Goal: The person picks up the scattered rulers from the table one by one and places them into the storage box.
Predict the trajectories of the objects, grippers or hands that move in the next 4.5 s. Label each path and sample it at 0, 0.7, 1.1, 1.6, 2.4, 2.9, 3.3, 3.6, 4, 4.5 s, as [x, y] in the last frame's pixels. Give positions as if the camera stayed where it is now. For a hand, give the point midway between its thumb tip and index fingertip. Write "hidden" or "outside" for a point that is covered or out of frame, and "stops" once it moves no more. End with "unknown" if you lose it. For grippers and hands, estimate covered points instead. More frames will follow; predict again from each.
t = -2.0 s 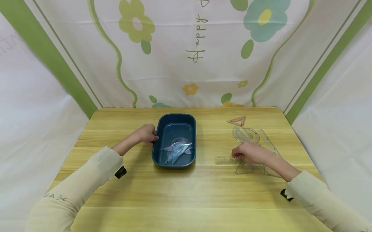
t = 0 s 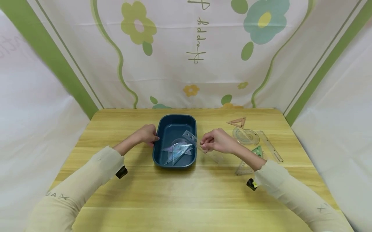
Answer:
clear straight ruler: [202, 146] [184, 140] [176, 145] [171, 147] stops
right hand: [202, 147] [184, 140] [178, 143] [184, 142] [222, 154] [241, 162] [248, 165] [247, 168] stops

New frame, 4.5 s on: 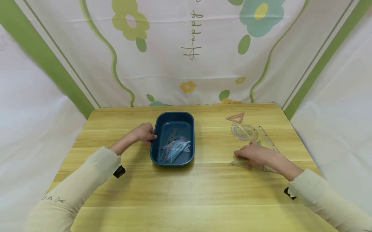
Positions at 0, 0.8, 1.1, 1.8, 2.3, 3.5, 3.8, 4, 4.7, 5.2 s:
clear triangle ruler: [244, 160] [237, 157] [231, 154] [217, 148] [207, 142] [179, 141] [176, 144] [175, 145] [180, 151] [180, 151]
right hand: [245, 165] [235, 159] [230, 155] [216, 148] [206, 142] [180, 139] [177, 141] [176, 141] [193, 141] [221, 149]

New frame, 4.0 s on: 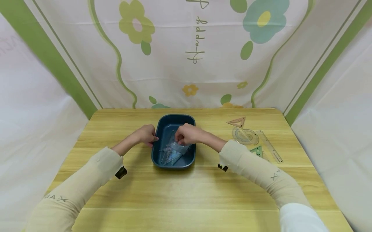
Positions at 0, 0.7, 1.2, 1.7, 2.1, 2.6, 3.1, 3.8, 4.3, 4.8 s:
clear triangle ruler: [177, 148] [182, 154] stops
green triangle ruler: [257, 151] [257, 151] [257, 151] [257, 151] [257, 151] [252, 155] [253, 153] [249, 152] [250, 160] [245, 163]
right hand: [177, 143] [194, 143] [222, 152] [246, 155] [255, 157] [255, 159] [255, 157] [255, 154] [248, 151] [240, 147]

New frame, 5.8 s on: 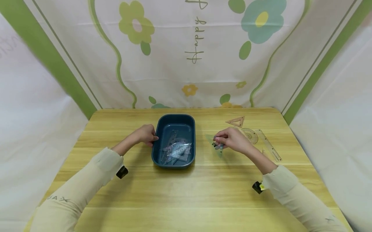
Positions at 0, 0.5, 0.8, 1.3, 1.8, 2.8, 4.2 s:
green triangle ruler: [216, 143] [206, 141] [198, 141] [190, 139] [183, 134] [179, 137] [179, 138]
right hand: [215, 141] [204, 140] [196, 138] [188, 137] [182, 130] [178, 134] [217, 132]

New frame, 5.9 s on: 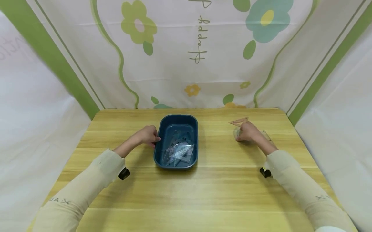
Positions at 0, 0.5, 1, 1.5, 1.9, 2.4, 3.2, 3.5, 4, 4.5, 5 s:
clear protractor: [241, 135] [239, 135] [238, 136] [237, 136] [238, 137] [236, 136] [227, 133] [220, 132] [207, 131] [192, 127] [185, 127]
right hand: [240, 138] [237, 140] [237, 140] [239, 138] [238, 139] [236, 137] [224, 132] [217, 132] [205, 130] [192, 128] [184, 126]

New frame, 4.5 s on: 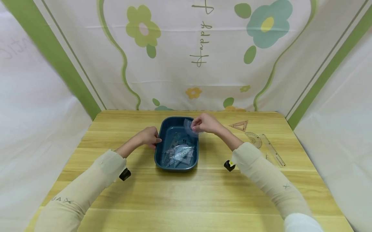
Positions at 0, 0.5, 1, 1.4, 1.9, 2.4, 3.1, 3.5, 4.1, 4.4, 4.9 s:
clear protractor: [193, 129] [186, 129] [183, 131] stops
right hand: [192, 130] [185, 127] [182, 129] [182, 126] [192, 126] [212, 128] [237, 130] [248, 131] [253, 136] stops

